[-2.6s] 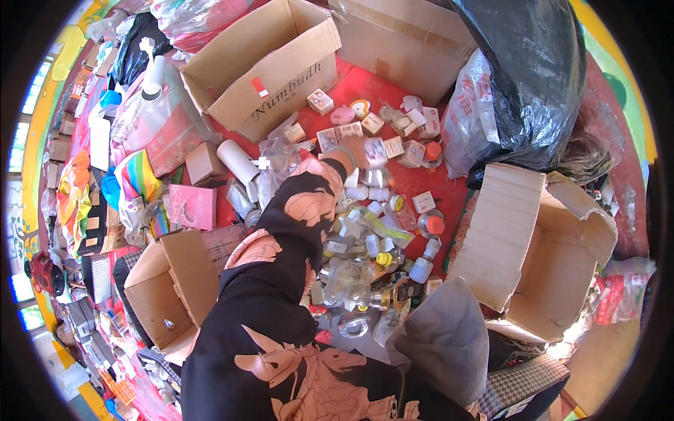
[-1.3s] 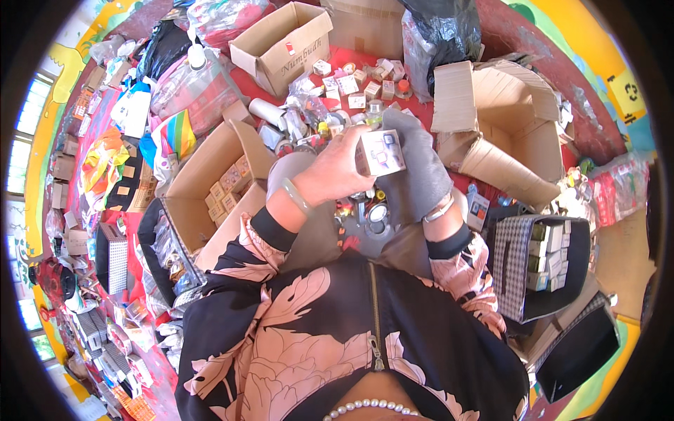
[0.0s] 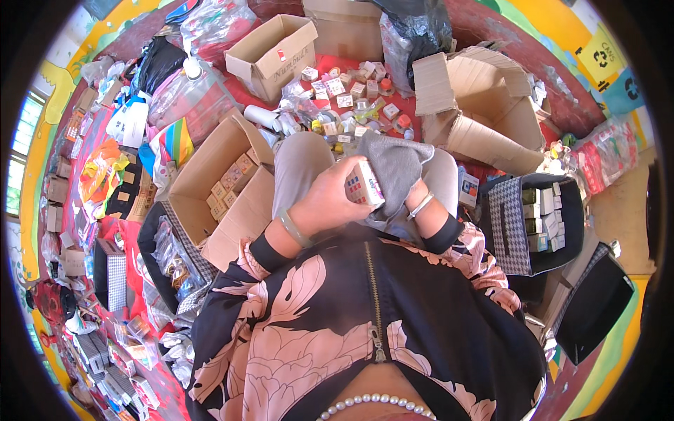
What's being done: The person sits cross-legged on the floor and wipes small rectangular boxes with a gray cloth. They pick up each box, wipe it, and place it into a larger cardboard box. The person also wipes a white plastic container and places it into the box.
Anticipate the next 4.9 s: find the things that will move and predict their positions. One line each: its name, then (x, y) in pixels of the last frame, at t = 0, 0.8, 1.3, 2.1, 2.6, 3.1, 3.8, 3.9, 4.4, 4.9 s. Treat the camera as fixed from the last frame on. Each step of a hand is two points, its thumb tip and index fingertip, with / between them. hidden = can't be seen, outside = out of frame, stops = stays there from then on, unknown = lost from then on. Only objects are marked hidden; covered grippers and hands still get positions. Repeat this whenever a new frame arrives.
gray cloth: (394, 166) (406, 166) (393, 140) (405, 150) (407, 161) (393, 158) (408, 149) (409, 164) (405, 161) (390, 155)
small white printed box: (364, 184) (367, 174) (348, 155) (347, 155) (369, 171) (350, 144) (369, 159) (375, 158) (368, 172) (353, 154)
left hand: (370, 208)/(364, 160) (349, 173)/(363, 160) (338, 152)/(355, 144) (322, 152)/(356, 144) (353, 164)/(378, 162) (348, 149)/(371, 145) (339, 149)/(371, 147) (345, 155)/(368, 157) (355, 167)/(374, 168) (343, 154)/(369, 154)
right hand: (368, 171)/(363, 153) (367, 172)/(367, 131) (377, 147)/(374, 128) (389, 134)/(391, 118) (373, 157)/(373, 137) (354, 166)/(359, 140) (378, 146)/(377, 127) (380, 142)/(375, 126) (372, 162)/(374, 138) (363, 167)/(364, 157)

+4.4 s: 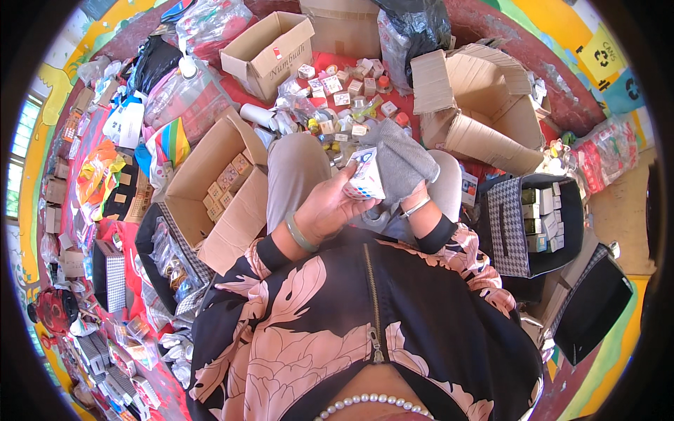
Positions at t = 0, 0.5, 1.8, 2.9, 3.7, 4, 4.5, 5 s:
gray cloth: (402, 163) (386, 157) (410, 156) (376, 131) (384, 206) (391, 198) (358, 185) (392, 147)
small white printed box: (364, 175) (349, 157) (376, 167) (307, 165) (354, 186) (355, 183) (308, 140) (208, 175)
left hand: (351, 170)/(370, 170) (338, 157)/(365, 156) (362, 189)/(353, 132) (304, 196)/(296, 135) (359, 218)/(347, 157) (357, 214)/(337, 154) (318, 166)/(276, 132) (203, 178)/(202, 172)
right hand: (369, 164)/(371, 139) (359, 170)/(360, 159) (372, 149)/(365, 123) (408, 112)/(391, 75) (358, 144)/(343, 143) (379, 132)/(355, 144) (370, 137)/(353, 143) (413, 112)/(398, 115)

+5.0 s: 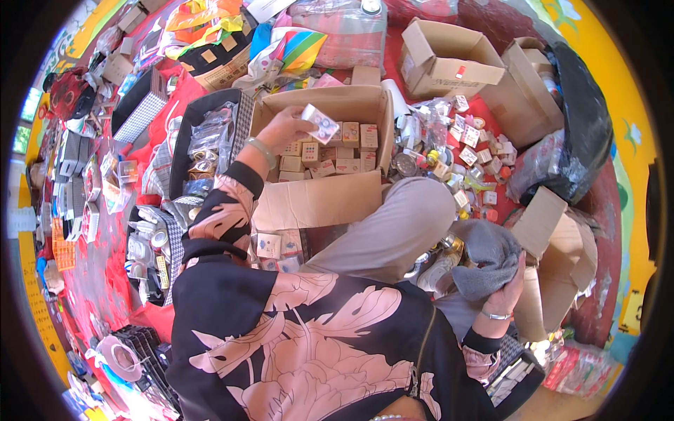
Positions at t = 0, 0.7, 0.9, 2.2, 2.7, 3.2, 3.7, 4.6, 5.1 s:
gray cloth: (484, 258) (473, 246) (472, 246) (486, 251) (526, 218) hidden hidden hidden (536, 275)
small white printed box: (320, 123) (329, 157) (326, 160) hidden hidden hidden hidden hidden hidden
small white printed box: (468, 156) (468, 156) (468, 156) (468, 156) (468, 156) (463, 154) (456, 160) (518, 185) (492, 243)
left hand: (316, 124)/(316, 113) (326, 164)/(325, 153) (321, 161)/(317, 154) (345, 104)/(337, 106) (513, 227)/(507, 238) (506, 203)/(506, 215) (512, 201)/(510, 214) (498, 155)/(497, 164) (496, 237)/(497, 224)
right hand: (522, 253)/(510, 242) (504, 236)/(491, 229) (502, 235)/(488, 228) (526, 257)/(518, 246) (545, 197)/(543, 192) (464, 157)/(468, 153) (455, 165)/(463, 154) (513, 209)/(524, 177) (570, 278)/(567, 265)

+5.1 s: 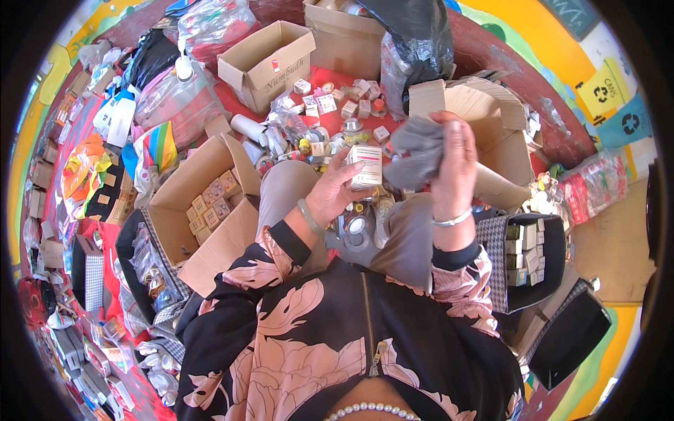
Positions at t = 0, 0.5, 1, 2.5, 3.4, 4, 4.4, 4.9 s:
gray cloth: (415, 154) (357, 173) (378, 174) (381, 160) (389, 164) (383, 184) (386, 175) (400, 171)
small white printed box: (364, 166) (366, 180) (367, 194) (363, 185) (366, 184) (362, 183) (358, 172) (371, 184)
left hand: (356, 159)/(361, 149) (364, 194)/(362, 159) (356, 174)/(367, 166) (351, 165)/(371, 163) (345, 163)/(374, 167) (351, 162)/(368, 165) (346, 157)/(368, 157) (358, 172)/(370, 159)
right hand: (451, 124)/(440, 118) (348, 183)/(349, 154) (375, 152)/(379, 135) (400, 146)/(386, 146) (410, 141)/(395, 143) (378, 157)/(382, 151) (400, 158)/(395, 140) (422, 141)/(403, 143)

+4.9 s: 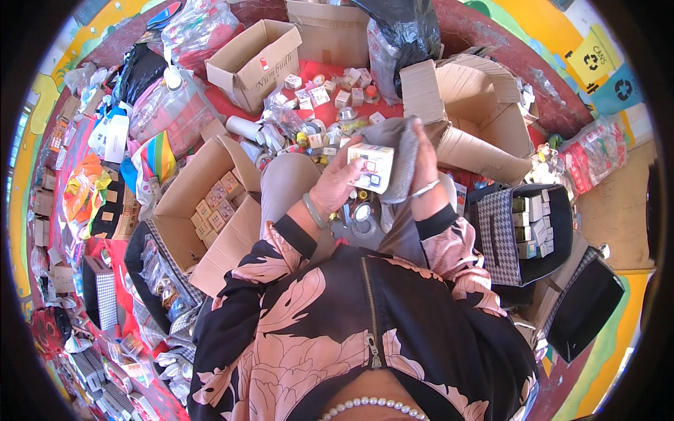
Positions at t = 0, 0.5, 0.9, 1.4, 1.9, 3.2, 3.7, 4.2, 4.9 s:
gray cloth: (398, 153) (364, 172) (398, 154) (374, 174) (360, 174) (415, 148) (349, 148) (400, 139) (380, 156)
small white printed box: (371, 167) (361, 158) (354, 150) (357, 162) hidden (357, 155) (302, 156) (240, 160) (226, 191)
left hand: (357, 157)/(367, 143) (372, 178)/(366, 148) (349, 154)/(347, 134) (350, 151)/(368, 150) (348, 149)/(368, 146) (341, 144)/(370, 150) (344, 142)/(372, 135) (233, 169)/(239, 142) (228, 187)/(230, 189)
right hand: (417, 120)/(398, 125) (365, 144)/(369, 135) (428, 126)/(410, 129) (371, 141)/(364, 133) (356, 162)/(357, 133) (460, 123)/(451, 117) (349, 168)/(353, 134) (414, 121)/(399, 122) (386, 135)/(374, 142)

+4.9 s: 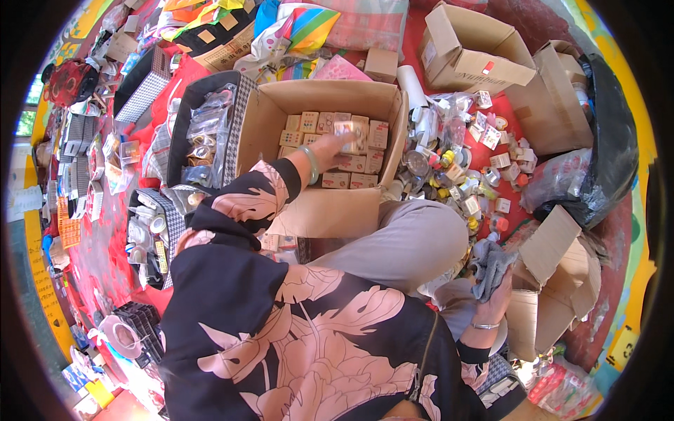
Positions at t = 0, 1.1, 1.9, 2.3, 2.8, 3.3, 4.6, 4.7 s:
gray cloth: (490, 268) (485, 268) (481, 271) (483, 279) (484, 285) hidden hidden hidden
small white printed box: (502, 205) (502, 205) (502, 205) (502, 205) (502, 205) (504, 182) (530, 209) (521, 212)
left hand: (357, 138)/(355, 136) (351, 173)/(344, 171) (347, 158)/(350, 155) (345, 145)/(341, 142) (543, 237)/(530, 253) (524, 237)/(518, 255) (522, 170)/(537, 191) (530, 180)/(550, 205)
right hand: (511, 264)/(498, 254) (506, 263)/(495, 251) (502, 264)/(492, 253) (512, 276)/(499, 259) (488, 275)/(481, 265) (505, 185)/(511, 182) (533, 247)/(565, 209) (527, 257)/(562, 219)

